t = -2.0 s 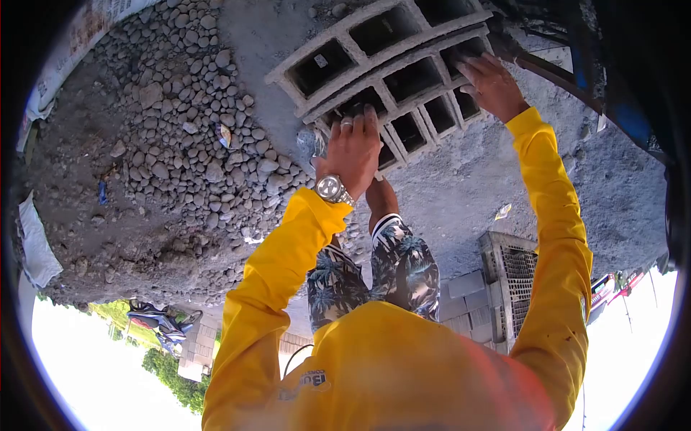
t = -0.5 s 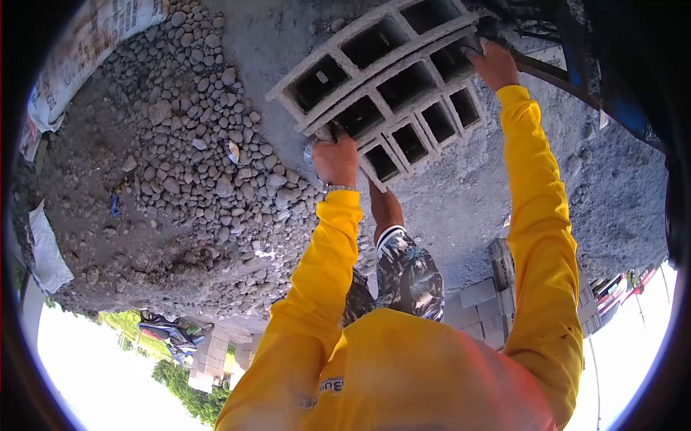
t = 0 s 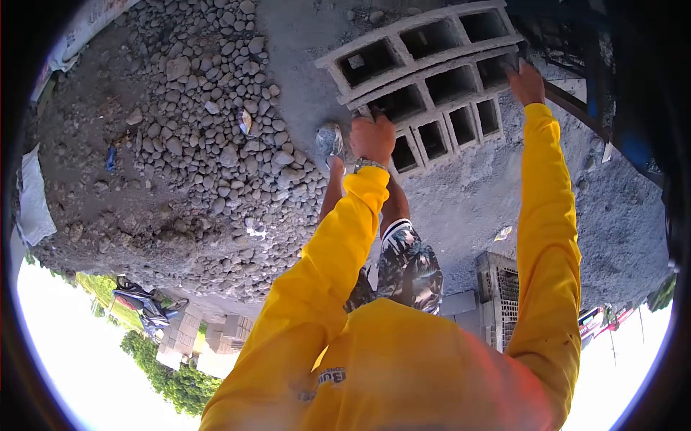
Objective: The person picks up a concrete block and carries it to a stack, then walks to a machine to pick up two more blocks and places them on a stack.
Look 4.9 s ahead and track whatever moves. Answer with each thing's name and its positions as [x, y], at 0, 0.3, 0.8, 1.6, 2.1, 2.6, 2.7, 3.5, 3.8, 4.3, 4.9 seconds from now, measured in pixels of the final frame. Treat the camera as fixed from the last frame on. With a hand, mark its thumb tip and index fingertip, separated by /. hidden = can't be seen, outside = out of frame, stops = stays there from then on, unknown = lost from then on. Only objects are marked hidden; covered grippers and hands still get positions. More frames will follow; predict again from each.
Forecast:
hollow concrete block: [441, 85] [419, 105] [419, 105] [419, 105] [419, 105] [419, 105] [419, 105] hidden hidden hidden hidden
left hand: [379, 110]/[372, 129] [338, 160]/[330, 154] [270, 248]/[275, 248] [323, 297]/[321, 296] [353, 295]/[350, 296] [459, 357]/[451, 344] [463, 365]/[453, 352] [453, 356]/[450, 347] [431, 318]/[436, 313] [438, 344]/[437, 339] [431, 340]/[433, 337]
right hand: [504, 63]/[519, 58] [520, 108]/[531, 105] [368, 217]/[371, 209] [442, 320]/[441, 322] [442, 333]/[444, 328] [454, 389]/[455, 381] [454, 413]/[457, 405] [363, 346]/[359, 342] [343, 328]/[342, 325] [369, 339]/[367, 336] [369, 353]/[367, 349]

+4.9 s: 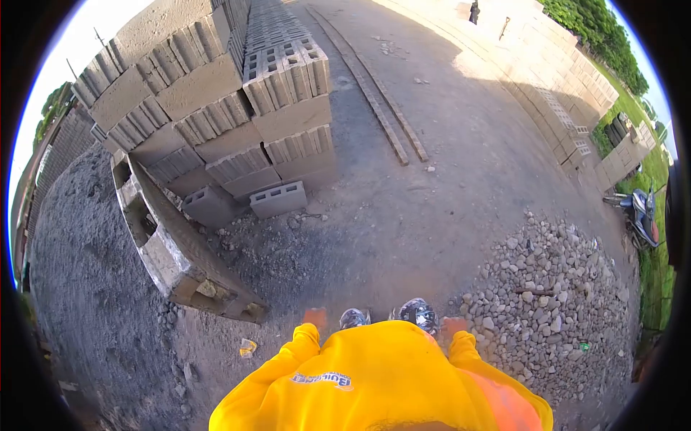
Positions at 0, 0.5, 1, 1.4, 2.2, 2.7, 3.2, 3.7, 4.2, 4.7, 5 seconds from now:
left hand: [326, 314]/[322, 313] [368, 260]/[366, 262] [375, 244]/[372, 244] [353, 246]/[354, 253] [346, 251]/[347, 257] [349, 251]/[349, 257] [350, 248]/[352, 258] [352, 253]/[350, 260] [360, 246]/[362, 255] [361, 253]/[361, 261] [363, 254]/[363, 263]
right hand: [443, 322]/[444, 321] [460, 296]/[462, 292] [462, 260]/[462, 261] [454, 275]/[456, 273] [447, 285]/[449, 280] [443, 283]/[447, 279] [450, 276]/[451, 275] [448, 271]/[446, 273] [458, 265]/[455, 271] [458, 266]/[457, 270] [461, 278]/[459, 274]

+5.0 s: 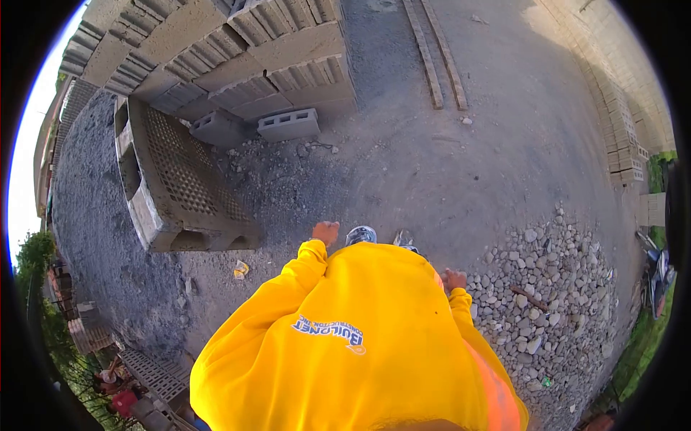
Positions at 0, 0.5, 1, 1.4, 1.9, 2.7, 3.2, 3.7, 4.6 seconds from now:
left hand: [337, 223]/[337, 232] [333, 231]/[333, 238] [326, 201]/[328, 210] [309, 175]/[313, 180] [344, 276]/[347, 280] [351, 310]/[357, 310] [380, 351]/[388, 349] [343, 364]/[350, 361] [259, 381]/[264, 376]
right hand: [443, 276]/[445, 269] [451, 264]/[452, 261] [451, 217]/[451, 223] [441, 184]/[445, 183] [424, 158]/[425, 161] [447, 209]/[450, 211] [354, 246]/[358, 243] [371, 255]/[374, 253] [194, 310]/[198, 307]

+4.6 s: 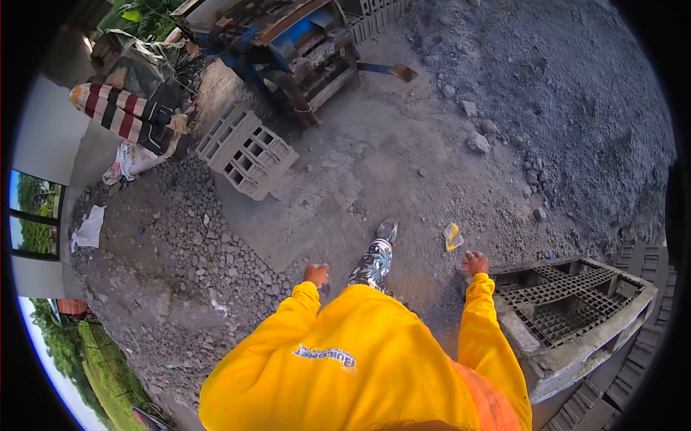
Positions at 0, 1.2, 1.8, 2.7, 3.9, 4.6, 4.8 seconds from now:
left hand: [326, 264]/[328, 272] [396, 53]/[399, 60] [381, 11]/[384, 17] outside outside outside outside
right hand: [467, 253]/[466, 253] [506, 70]/[506, 76] [464, 16]/[464, 20] outside outside outside outside

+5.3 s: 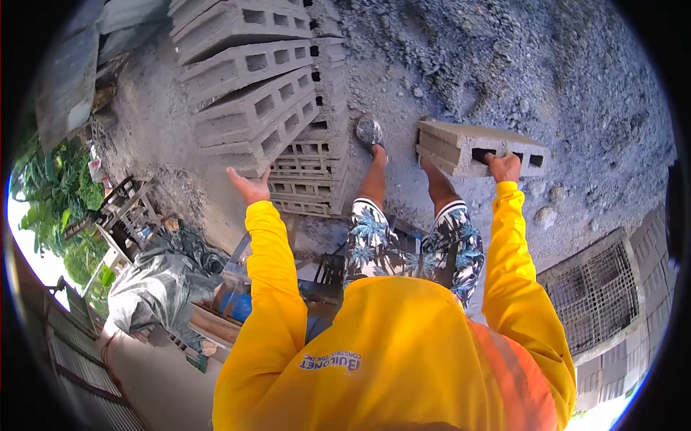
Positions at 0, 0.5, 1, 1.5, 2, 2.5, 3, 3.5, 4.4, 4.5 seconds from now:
hollow concrete block: [480, 151] [463, 163] [422, 181] [414, 197] [416, 209] [417, 215] [415, 218] [423, 209] [416, 198] [419, 203]
hollow concrete block: [265, 140] [265, 140] [287, 122] [296, 117] [303, 116] [310, 119] [346, 120] [336, 120] [331, 128] [335, 123]
left hand: [229, 171]/[237, 164] [319, 165]/[315, 151] [293, 144]/[294, 134] [288, 150]/[303, 124] [290, 151]/[296, 129] [281, 153]/[290, 136] [322, 152]/[324, 132] [319, 148]/[322, 132] [321, 155]/[315, 145] [320, 155]/[315, 145]
right hand: [486, 155]/[498, 160] [476, 170]/[483, 168] [433, 194]/[443, 193] [421, 212]/[430, 211] [423, 222]/[431, 221] [420, 228]/[433, 225] [421, 231]/[431, 227] [429, 222]/[439, 221] [422, 212]/[434, 213] [424, 214]/[437, 217]

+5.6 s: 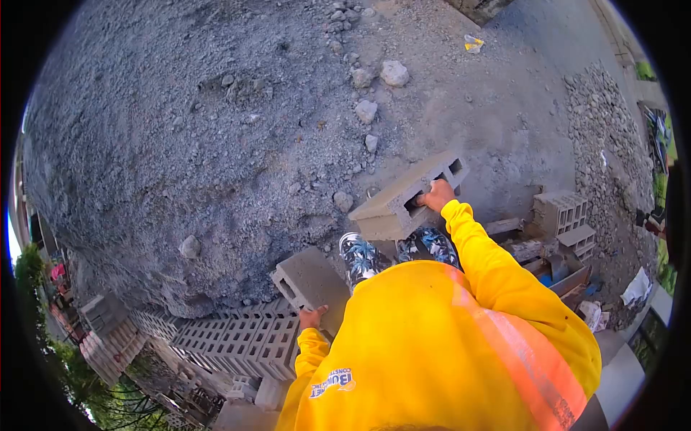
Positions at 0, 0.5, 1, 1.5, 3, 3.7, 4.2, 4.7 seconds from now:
hollow concrete block: [409, 197] [500, 119] [562, 140] hidden hidden hidden hidden hidden
hollow concrete block: [313, 287] [346, 122] [468, 8] [555, 14] hidden hidden hidden hidden
left hand: [325, 306]/[317, 305] [353, 151]/[334, 145] [474, 16]/[457, 6] [558, 16]/[546, 9] unknown
right hand: [420, 199]/[432, 189] [522, 134]/[525, 148] [571, 156]/[560, 161] unknown

